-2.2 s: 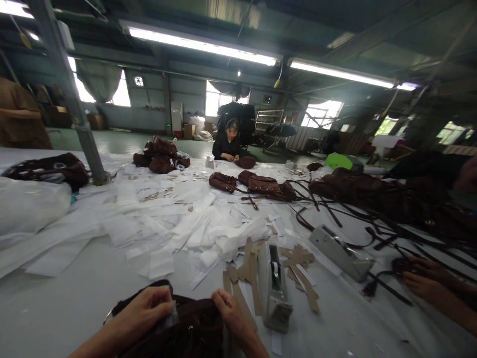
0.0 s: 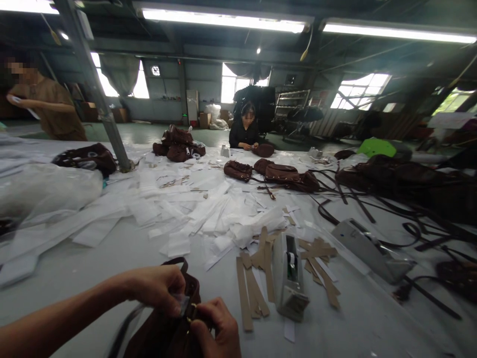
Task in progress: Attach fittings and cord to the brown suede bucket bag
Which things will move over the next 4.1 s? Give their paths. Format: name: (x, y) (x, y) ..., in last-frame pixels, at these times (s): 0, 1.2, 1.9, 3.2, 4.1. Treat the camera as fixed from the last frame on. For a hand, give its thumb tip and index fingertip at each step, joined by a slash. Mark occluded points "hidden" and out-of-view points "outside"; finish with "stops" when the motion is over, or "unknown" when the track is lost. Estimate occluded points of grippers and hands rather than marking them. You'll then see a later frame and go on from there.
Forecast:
brown suede bucket bag: (165, 326) (169, 335) (192, 343) (194, 354) (173, 329)
strap in white protective sleeve: (138, 318) (145, 330) (179, 323) (164, 341) (165, 307)
left hand: (175, 315)/(173, 307) (196, 303)/(190, 304) (226, 274)/(222, 293) (219, 301)/(217, 307) (68, 325)/(59, 321)
right hand: (195, 321)/(191, 313) (202, 312)/(195, 309) (221, 284)/(220, 277) (203, 276)/(196, 286) (236, 271)/(239, 267)

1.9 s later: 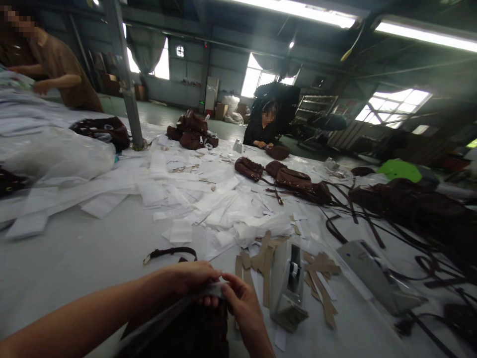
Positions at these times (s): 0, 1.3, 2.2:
brown suede bucket bag: (186, 333) (189, 347) (170, 317)
strap in white protective sleeve: (175, 311) (161, 328) (164, 293)
left hand: (228, 273)/(221, 290) (219, 299)/(215, 304) (71, 293)/(63, 287)
right hand: (222, 282)/(220, 273) (206, 271)/(197, 279) (238, 271)/(239, 267)

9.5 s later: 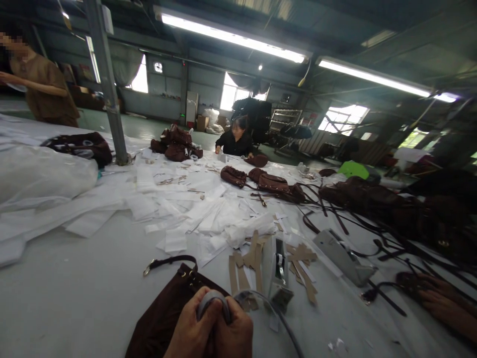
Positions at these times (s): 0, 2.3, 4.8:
strap in white protective sleeve: (214, 301) (216, 268) (200, 240)
left hand: (221, 297)/(219, 311) (201, 220)/(204, 240) (189, 201)/(198, 209)
right hand: (212, 300)/(215, 318) (208, 279)/(211, 271) (202, 240)/(205, 243)

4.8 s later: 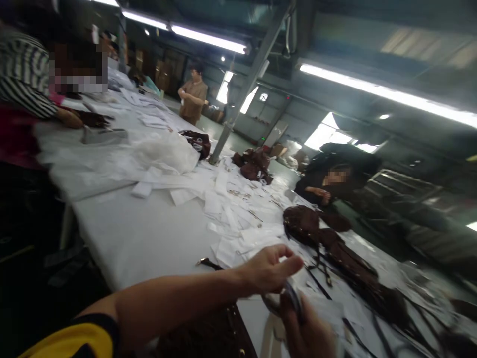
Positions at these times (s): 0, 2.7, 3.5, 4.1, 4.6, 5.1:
strap in white protective sleeve: (287, 298) (293, 305) (306, 291) hidden hidden (277, 293)
left hand: (302, 255)/(298, 265) (296, 254)/(288, 270) (333, 300)/(314, 280) unknown
right hand: (287, 298)/(279, 299) (287, 309)/(286, 311) (289, 300)/(290, 295) unknown

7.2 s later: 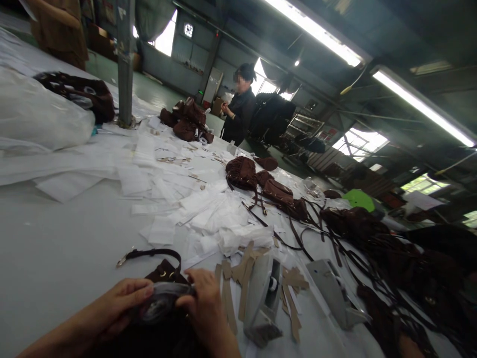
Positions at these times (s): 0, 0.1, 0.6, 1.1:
strap in white protective sleeve: (159, 301) (149, 298) (153, 291) (162, 282)
cardboard strip: (218, 278) (218, 278) (217, 278) (209, 302)
left hand: (154, 284)/(146, 306) (150, 277)/(143, 303) (147, 271)/(143, 290) (157, 267)/(153, 288)
right hand: (185, 293)/(190, 276) (224, 271)/(220, 265) (216, 280)/(217, 279) (212, 296)/(207, 291)

